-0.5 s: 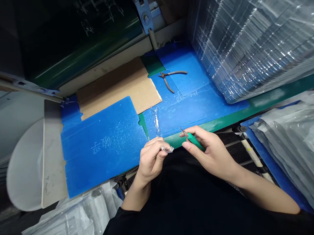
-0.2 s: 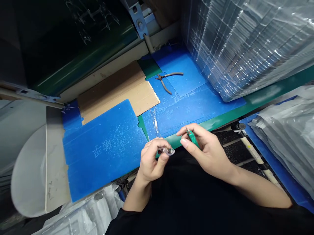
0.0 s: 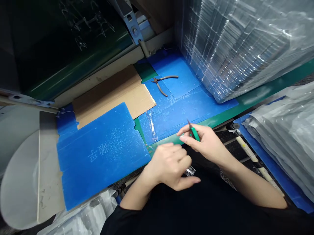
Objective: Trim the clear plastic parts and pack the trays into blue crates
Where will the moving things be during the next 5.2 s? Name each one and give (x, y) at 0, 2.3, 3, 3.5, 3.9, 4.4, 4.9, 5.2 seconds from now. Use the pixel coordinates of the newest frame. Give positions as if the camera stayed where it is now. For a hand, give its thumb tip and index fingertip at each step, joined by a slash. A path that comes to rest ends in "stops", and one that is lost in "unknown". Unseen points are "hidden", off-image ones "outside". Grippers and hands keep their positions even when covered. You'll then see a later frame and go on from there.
green utility knife: (194, 132) hidden (180, 130) (175, 143) (181, 130) (170, 148) (175, 151) (178, 144)
clear plastic part: (152, 125) (147, 118) (145, 130) (147, 143) (154, 145) (160, 148) (168, 151) (174, 158)
left hand: (202, 178)/(182, 170) (156, 114)/(154, 119) (154, 137)/(158, 134) (160, 146)/(160, 141) (162, 150)/(165, 145) (156, 150)/(170, 155) (158, 155)/(171, 159) (162, 159)/(176, 161)

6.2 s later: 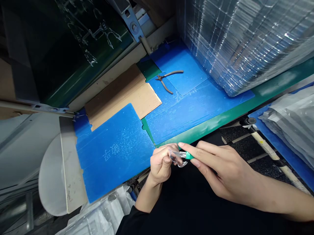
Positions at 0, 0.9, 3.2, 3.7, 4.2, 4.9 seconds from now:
green utility knife: (186, 155) (188, 160) hidden hidden (178, 63) (188, 65)
clear plastic part: (84, 46) (84, 46) (84, 46) (84, 46) (84, 46) (165, 124)
clear plastic part: (106, 29) (106, 29) (106, 29) (106, 29) (106, 29) (169, 112)
clear plastic runner sprue: (95, 34) (95, 34) (95, 34) (95, 34) (95, 34) (134, 89)
left hand: (167, 159)/(181, 164) (168, 159)/(180, 166) outside unknown

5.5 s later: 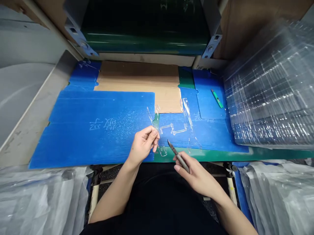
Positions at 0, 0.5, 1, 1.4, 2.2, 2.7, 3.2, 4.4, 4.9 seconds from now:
brown-handled cutting pliers: (178, 155) (175, 158) (175, 154) (174, 154) (178, 157) (186, 151) (200, 169) (189, 158) (188, 159)
clear plastic part: (156, 131) (161, 135) (161, 136) (162, 135) (167, 138) (178, 143) (174, 131) stops
clear plastic part: (189, 121) (193, 127) (196, 130) (196, 129) (200, 134) (196, 139) (195, 136) (175, 137) (176, 144)
clear plastic runner sprue: (174, 129) (177, 135) (180, 137) (179, 135) (181, 139) (186, 137) (185, 137) (189, 141) (191, 143)
left hand: (159, 129)/(158, 139) (161, 136)/(161, 145) (162, 136)/(162, 145) (163, 135)/(163, 144) (168, 137)/(166, 147) (185, 134)/(178, 142) (200, 136)/(203, 133) (187, 143)/(178, 146) (188, 143)/(178, 149)
right hand: (175, 167)/(177, 166) (171, 168)/(176, 169) (171, 164)/(173, 165) (170, 163)/(171, 164) (175, 166)/(176, 170) (184, 155)/(184, 159) (201, 178)/(198, 180) (186, 164)/(186, 167) (186, 166)/(185, 169)

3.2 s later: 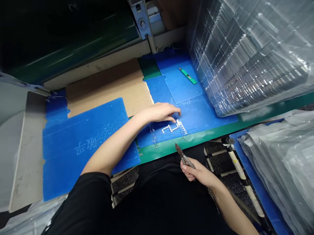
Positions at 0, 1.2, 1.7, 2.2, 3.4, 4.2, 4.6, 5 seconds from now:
green utility knife: (188, 76) (188, 76) (188, 76) (188, 76) (188, 76) (188, 79) (177, 91) (162, 147)
brown-handled cutting pliers: (184, 157) (165, 151) (165, 152) (171, 147) (159, 106) stops
clear plastic part: (180, 124) (147, 135) (149, 141) (163, 141) outside (105, 147) (98, 150) (134, 153)
clear plastic runner sprue: (170, 128) (161, 134) (162, 135) (172, 129) hidden hidden hidden hidden
left hand: (174, 124)/(176, 120) (150, 140)/(148, 145) (151, 139)/(149, 147) (167, 133)/(162, 141) outside (93, 136)/(99, 126) (103, 147)/(105, 139) (138, 155)/(143, 151)
right hand: (181, 167)/(184, 169) (158, 160)/(163, 161) (158, 162)/(162, 163) (165, 155)/(171, 156) (156, 113)/(162, 107) (185, 85)/(191, 78) (176, 95)/(177, 95) (163, 151)/(158, 147)

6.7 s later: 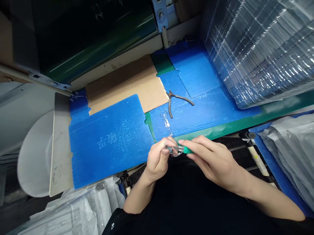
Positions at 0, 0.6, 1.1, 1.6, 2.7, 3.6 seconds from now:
green utility knife: (184, 149) (187, 156) (187, 155) (189, 141) (230, 137) (192, 151)
clear plastic part: (173, 151) (178, 157) (178, 156) (180, 158) (182, 133) (169, 143)
left hand: (166, 150)/(176, 154) (171, 156)/(177, 159) (171, 155)/(178, 158) (173, 154)/(179, 157) (142, 129)/(152, 121) (175, 148)/(174, 143)
right hand: (190, 153)/(179, 144) (195, 159)/(183, 146) (195, 158)/(184, 145) (194, 149)/(184, 138) (200, 137)/(202, 136) (195, 154)/(189, 146)

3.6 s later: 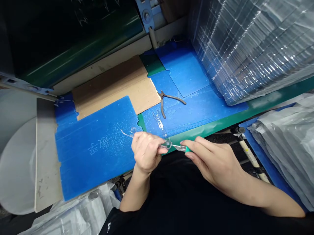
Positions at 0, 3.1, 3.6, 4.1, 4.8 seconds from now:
green utility knife: (184, 149) outside hidden (246, 129) (190, 141)
clear plastic part: (160, 123) hidden hidden (170, 130) (168, 141)
right hand: (187, 152)/(181, 144) outside outside (249, 131)/(239, 128) (194, 145)/(187, 136)

